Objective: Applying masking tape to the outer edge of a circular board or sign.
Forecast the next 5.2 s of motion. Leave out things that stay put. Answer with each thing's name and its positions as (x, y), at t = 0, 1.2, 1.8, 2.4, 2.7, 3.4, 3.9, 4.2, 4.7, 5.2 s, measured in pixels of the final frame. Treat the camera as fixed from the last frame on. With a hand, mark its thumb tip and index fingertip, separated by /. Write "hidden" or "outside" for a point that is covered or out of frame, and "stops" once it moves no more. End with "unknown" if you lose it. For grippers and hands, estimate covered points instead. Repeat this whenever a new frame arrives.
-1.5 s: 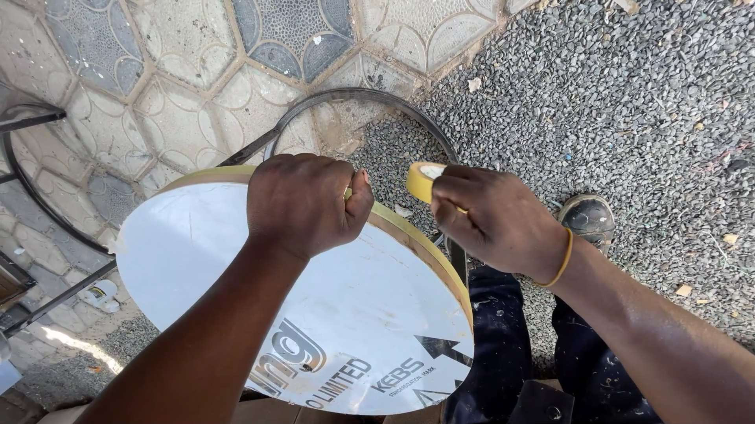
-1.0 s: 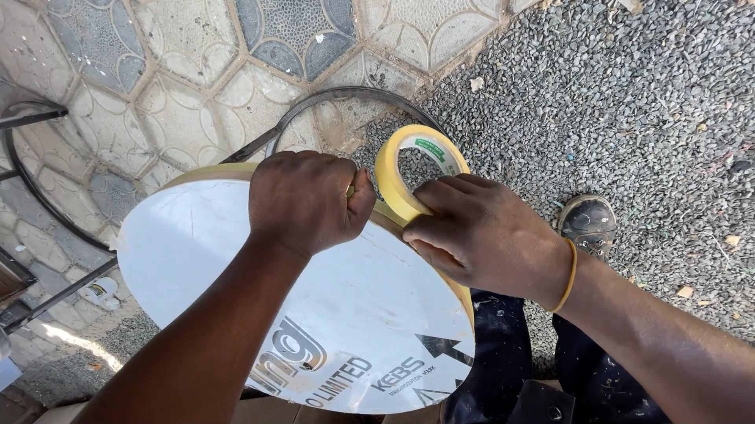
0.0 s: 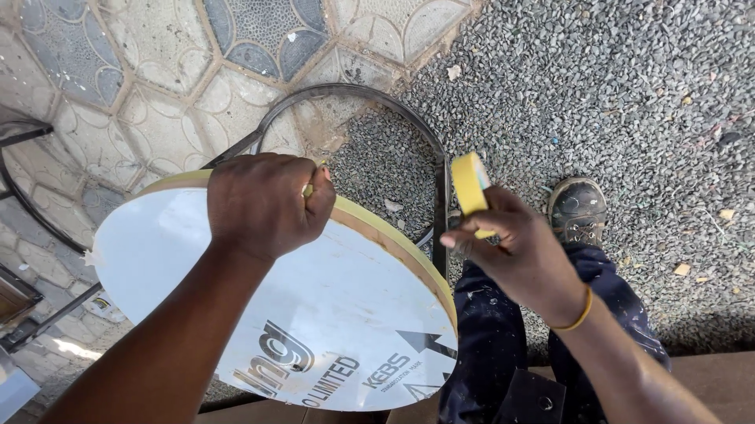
round white printed board: (274, 291) (290, 305) (299, 307) (299, 302) (314, 306) (317, 306) (339, 341) (353, 355) (378, 351) (369, 350)
yellow masking tape roll: (473, 193) (464, 243) (478, 246) (490, 247) (507, 285) (464, 284) (543, 304) (504, 329) (495, 306) (456, 308)
left hand: (316, 171)/(293, 200) (402, 200)/(379, 224) (434, 216)/(394, 225) (452, 231)/(413, 247) (461, 237)/(420, 256) (467, 262)/(429, 273) (447, 326)/(449, 319) (446, 334)/(443, 325) (423, 315)/(449, 310) (419, 322)/(452, 322)
right hand: (449, 237)/(454, 237) (405, 266)/(419, 270) (457, 294)/(438, 265) (438, 295)/(434, 268) (474, 318)/(462, 283) (456, 303)/(431, 303) (538, 300)/(509, 285) (492, 336)/(472, 321) (487, 325)/(464, 304) (454, 336)/(433, 331)

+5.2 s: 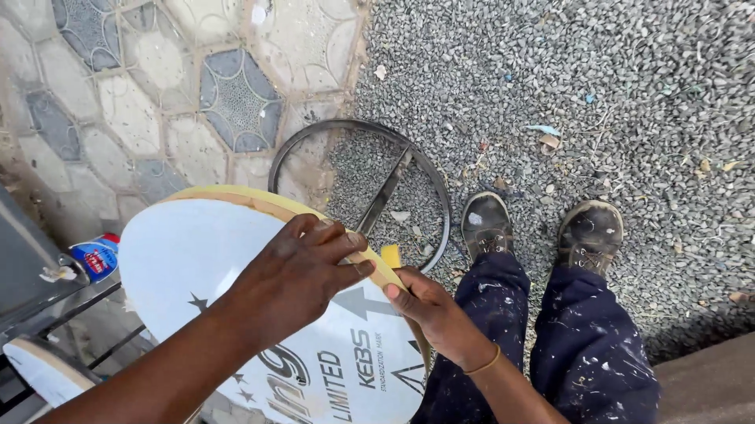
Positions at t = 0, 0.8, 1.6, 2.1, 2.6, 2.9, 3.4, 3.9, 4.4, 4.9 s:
left hand: (332, 278)/(368, 269) (348, 275)/(355, 270) (356, 272)/(360, 277) (338, 269)/(361, 279) (348, 270)/(352, 271) (346, 269)/(354, 272) (324, 267)/(359, 276) (321, 270)/(360, 275) (347, 268)/(350, 272) (343, 269)/(351, 274)
right hand: (387, 288)/(382, 296) (389, 291)/(368, 281) (388, 299)/(366, 279) (388, 298)/(366, 270) (386, 299)/(365, 275) (387, 298)/(365, 270) (386, 299)/(367, 279) stops

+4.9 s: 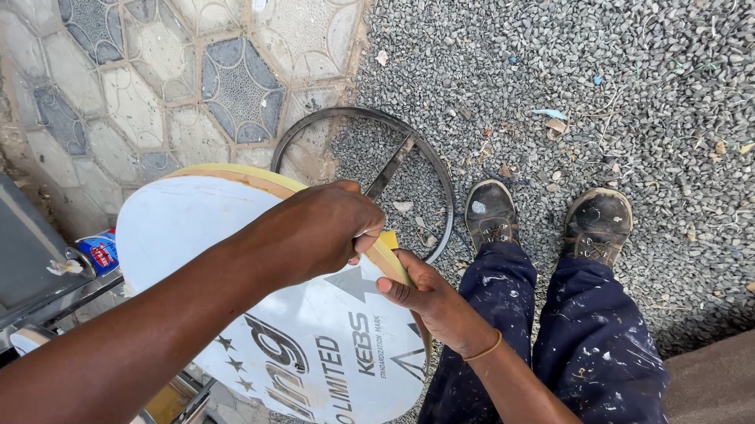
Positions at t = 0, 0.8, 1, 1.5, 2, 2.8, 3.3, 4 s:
round white printed board: (274, 298) (274, 296) (273, 294) (272, 293) (272, 293) (273, 288) stops
yellow masking tape roll: (389, 243) (390, 243) (389, 241) (389, 241) (389, 241) (411, 233) (389, 226) (396, 227)
left hand: (339, 250)/(347, 254) (352, 256)/(357, 241) (354, 254)/(353, 251) (333, 240)/(344, 253) (327, 241)/(347, 257) (359, 246)/(322, 210) (360, 250)/(318, 213) (345, 266)/(333, 202)
right hand: (379, 281)/(364, 260) (380, 283)/(368, 269) (381, 280)/(365, 260) (381, 280)/(365, 263) (380, 279)/(365, 262) (372, 266)/(377, 269) (392, 232)/(419, 274) (373, 258)/(383, 268)

